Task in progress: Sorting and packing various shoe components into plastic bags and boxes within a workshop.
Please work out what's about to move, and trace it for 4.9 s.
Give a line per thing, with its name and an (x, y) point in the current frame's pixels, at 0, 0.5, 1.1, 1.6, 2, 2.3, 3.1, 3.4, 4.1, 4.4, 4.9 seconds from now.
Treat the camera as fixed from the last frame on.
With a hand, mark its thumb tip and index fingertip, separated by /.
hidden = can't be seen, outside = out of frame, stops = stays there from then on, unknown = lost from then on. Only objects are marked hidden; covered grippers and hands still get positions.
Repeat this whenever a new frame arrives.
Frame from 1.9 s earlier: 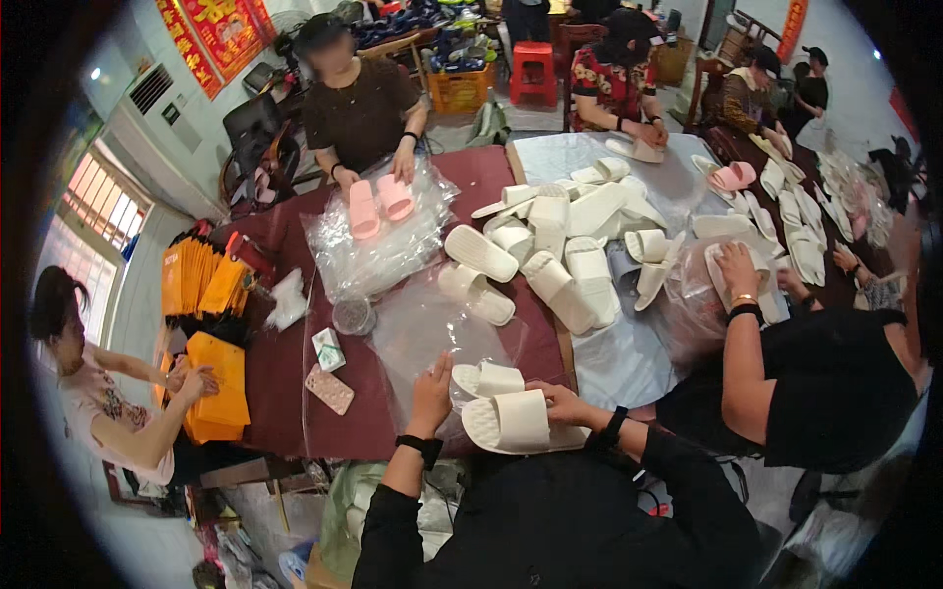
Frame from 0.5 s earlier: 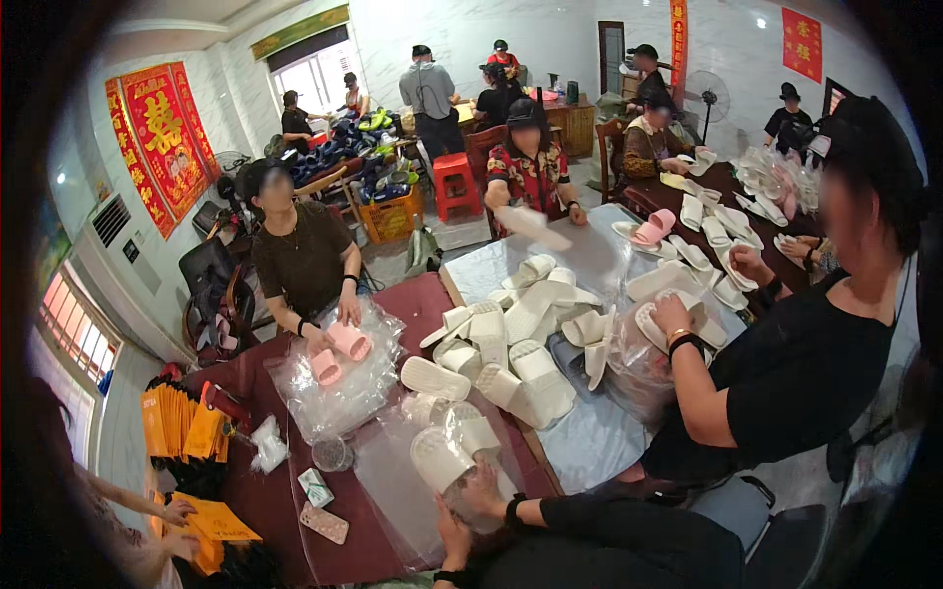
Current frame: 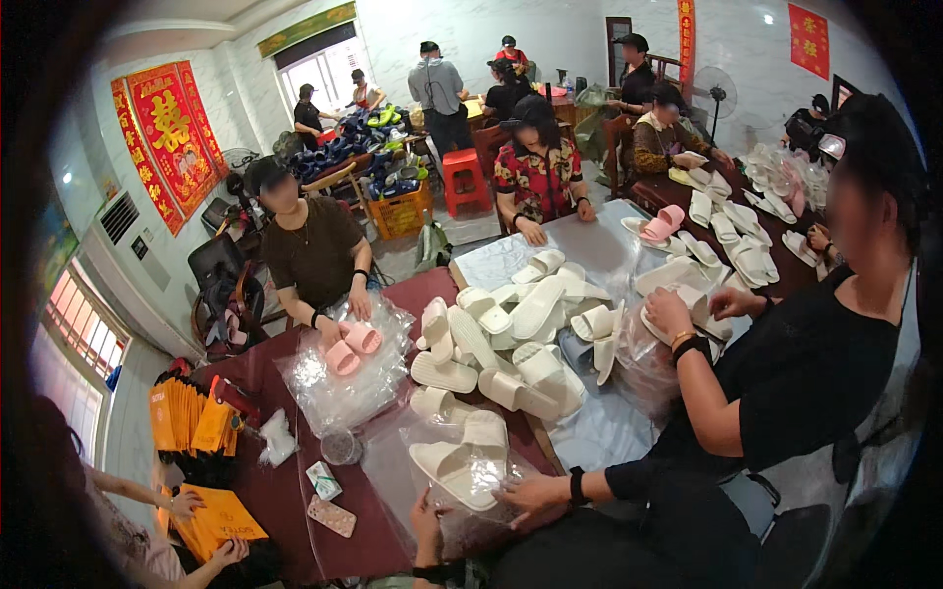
pair of white slippers: (464, 462) (438, 513) outside outside outside outside outside outside outside stops
clear plastic bag: (464, 471) (432, 514) outside outside outside outside outside outside outside stops
left hand: (436, 503)/(430, 486) (398, 502)/(403, 495) outside outside outside outside outside/(476, 588) (467, 585)/(464, 582) outside/(482, 588) (459, 561)/(457, 568) (451, 529)/(415, 510)
right hand: (514, 515)/(496, 488) (490, 477)/(479, 453) (463, 521)/(453, 520) outside outside outside (477, 565)/(490, 568) (477, 576)/(488, 572) (471, 522)/(459, 512) (502, 504)/(486, 493) (509, 403)/(510, 375)

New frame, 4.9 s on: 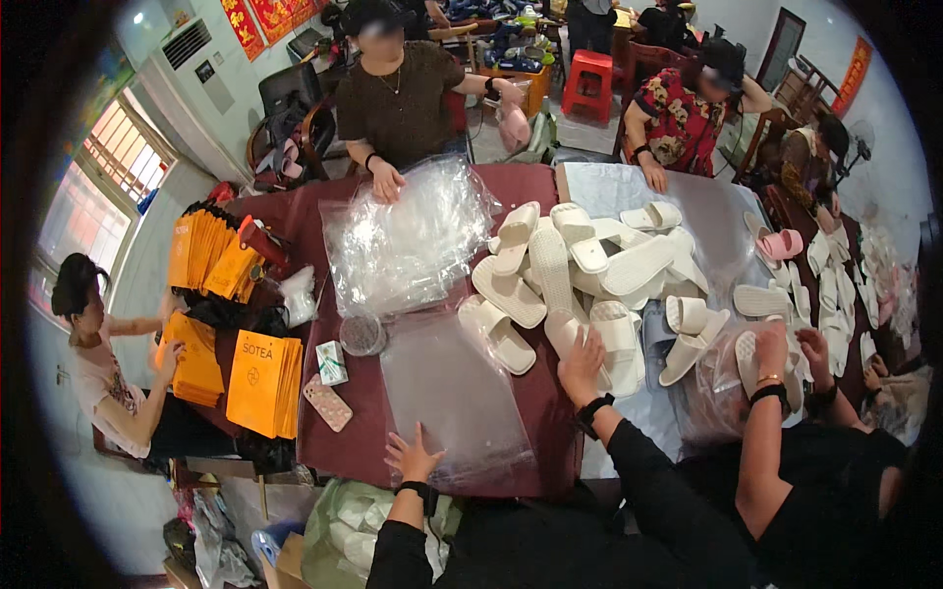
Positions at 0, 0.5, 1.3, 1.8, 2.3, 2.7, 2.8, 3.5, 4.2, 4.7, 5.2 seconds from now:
pair of white slippers: (601, 345) (582, 356) (588, 355) (540, 458) (528, 479) (512, 483) (515, 479) (522, 449) (503, 428) (512, 423) (513, 400)
clear plastic bag: (449, 398) (449, 398) (449, 398) (448, 396) (458, 390) (460, 379) (462, 382) (460, 388) (505, 408) (510, 401) (510, 386)
left hand: (445, 457)/(417, 424) (445, 458)/(427, 432) (469, 469)/(476, 443) (469, 465)/(471, 440) (468, 454)/(471, 442) (469, 439)/(470, 431) (471, 443)/(471, 432) (475, 449)/(470, 430) (503, 469)/(512, 449) (494, 468)/(501, 447) (483, 464)/(489, 436)
right hand: (564, 355)/(580, 328) (583, 355)/(581, 343) (590, 369)/(593, 365) (554, 451)/(547, 442) (541, 474)/(533, 464) (522, 475)/(515, 463) (521, 473)/(514, 461) (509, 462)/(514, 457) (498, 458)/(503, 438) (511, 440)/(521, 428) (504, 427)/(511, 410)

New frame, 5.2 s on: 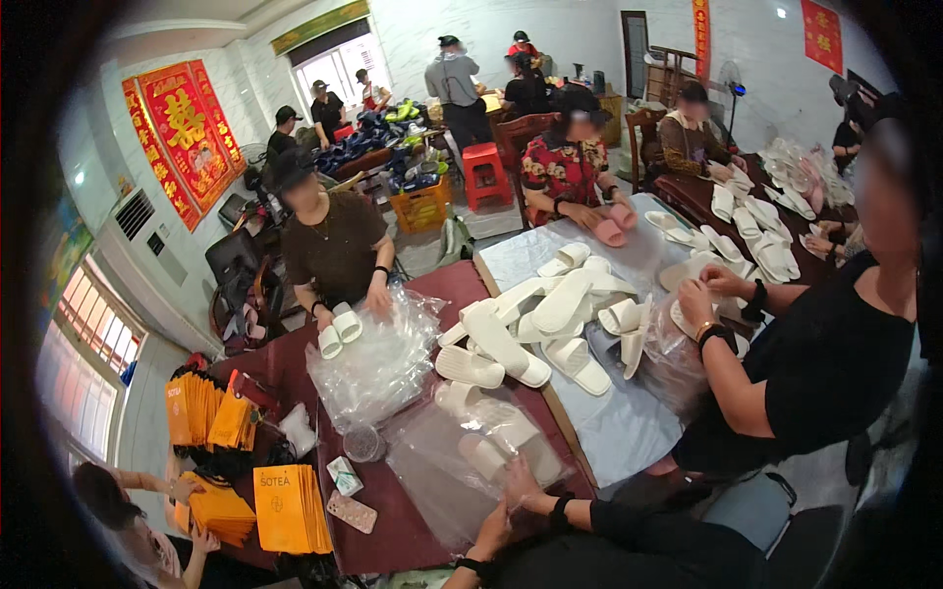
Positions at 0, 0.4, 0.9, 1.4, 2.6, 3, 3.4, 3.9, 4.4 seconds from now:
pair of white slippers: (508, 449) (502, 460) (507, 463) (488, 454) (495, 470) (518, 468) (449, 519) outside outside
clear plastic bag: (501, 439) (495, 447) (497, 454) (487, 476) (486, 478) (505, 464) (460, 496) outside outside
green woven sack: (416, 588) (416, 588) (416, 588) (416, 588) (416, 588) (416, 588) outside outside outside
left hand: (509, 514)/(504, 488) (496, 515)/(490, 494) (500, 514)/(486, 513) (433, 496)/(438, 500) (442, 550)/(423, 549) outside outside outside outside
right hand: (512, 476)/(512, 459) (544, 497)/(542, 470) (570, 458)/(582, 457) (544, 430)/(543, 444) (520, 472)/(510, 447) (534, 459)/(540, 450) (501, 487)/(491, 478) outside outside

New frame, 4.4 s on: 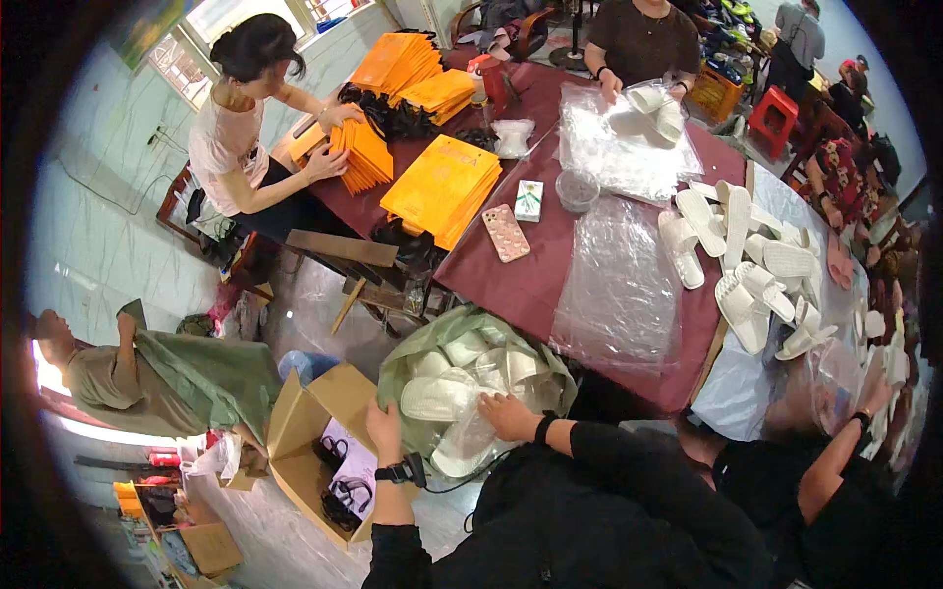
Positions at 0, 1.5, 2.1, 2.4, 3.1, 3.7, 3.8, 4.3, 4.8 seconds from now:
pair of white slippers: (454, 415) (463, 391) stops
clear plastic bag: (471, 405) (471, 379) stops
pair of white slippers: (751, 303) (751, 303) (744, 307) (738, 311) (675, 342) (670, 342) (671, 338) (668, 334) (663, 382)
green woven sack: (471, 390) (490, 380) (464, 371) stops
left hand: (392, 400)/(383, 396) (563, 391)/(565, 364) (590, 373)/(604, 343) (591, 375)/(606, 345) (591, 379)/(611, 351) (583, 381)/(610, 352) (583, 382)/(610, 352) (580, 377)/(607, 351) (603, 342)/(603, 337)
right hand: (500, 425)/(481, 405) (584, 395)/(588, 395) (728, 299)/(756, 300) (728, 303)/(737, 303) (683, 337)/(683, 334) (674, 348)/(682, 341) (674, 347)/(683, 340) (674, 336)/(675, 331) (672, 386)/(670, 378)

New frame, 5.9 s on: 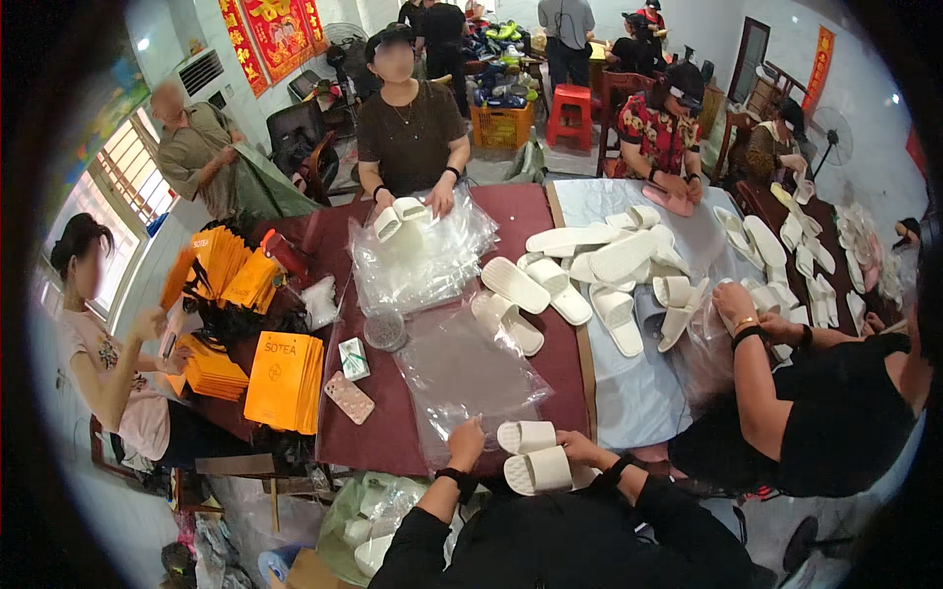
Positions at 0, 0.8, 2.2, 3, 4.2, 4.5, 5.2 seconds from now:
pair of white slippers: (539, 456) (532, 416) (534, 370) (511, 402) (486, 393) (487, 357) (516, 426)
clear plastic bag: (469, 375) (499, 399) (522, 363) (511, 382) (480, 402) (483, 384) (507, 408)
left hand: (479, 425)/(478, 425) (513, 435)/(514, 412) (517, 439)/(525, 413) (500, 457)/(495, 444) (391, 398)/(401, 409) (403, 394)/(414, 397) (535, 453)/(538, 451)
right hand: (548, 453)/(543, 446) (530, 436)/(530, 429) (530, 393)/(534, 383) (557, 428)/(568, 410) (576, 339)/(563, 349) (579, 339)/(566, 345) (537, 390)/(566, 384)

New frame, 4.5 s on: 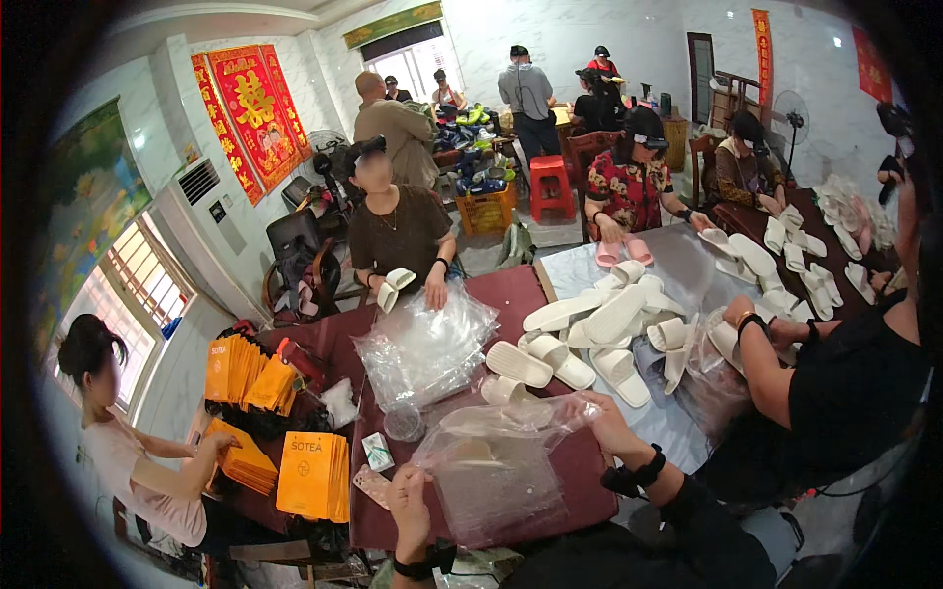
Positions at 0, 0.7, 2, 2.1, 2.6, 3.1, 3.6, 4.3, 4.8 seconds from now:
pair of white slippers: (494, 434) (535, 492) (542, 492) (546, 493) (546, 491) (564, 489) (511, 560) outside outside
clear plastic bag: (498, 459) (529, 478) (547, 488) (551, 485) (552, 487) (559, 481) (507, 545) outside outside
green woven sack: (471, 568) (471, 568) (471, 568) (471, 568) (471, 568) (471, 568) outside outside outside
left hand: (422, 475)/(432, 477) (555, 512)/(559, 511) (428, 553)/(402, 540) (416, 578)/(375, 564) outside outside outside outside outside
right hand: (576, 404)/(566, 411) (549, 456)/(580, 446) (561, 465)/(570, 443) (567, 461)/(573, 443) (587, 466)/(589, 448) (612, 477)/(605, 466) (540, 531)/(532, 528) (462, 588)/(454, 585) outside

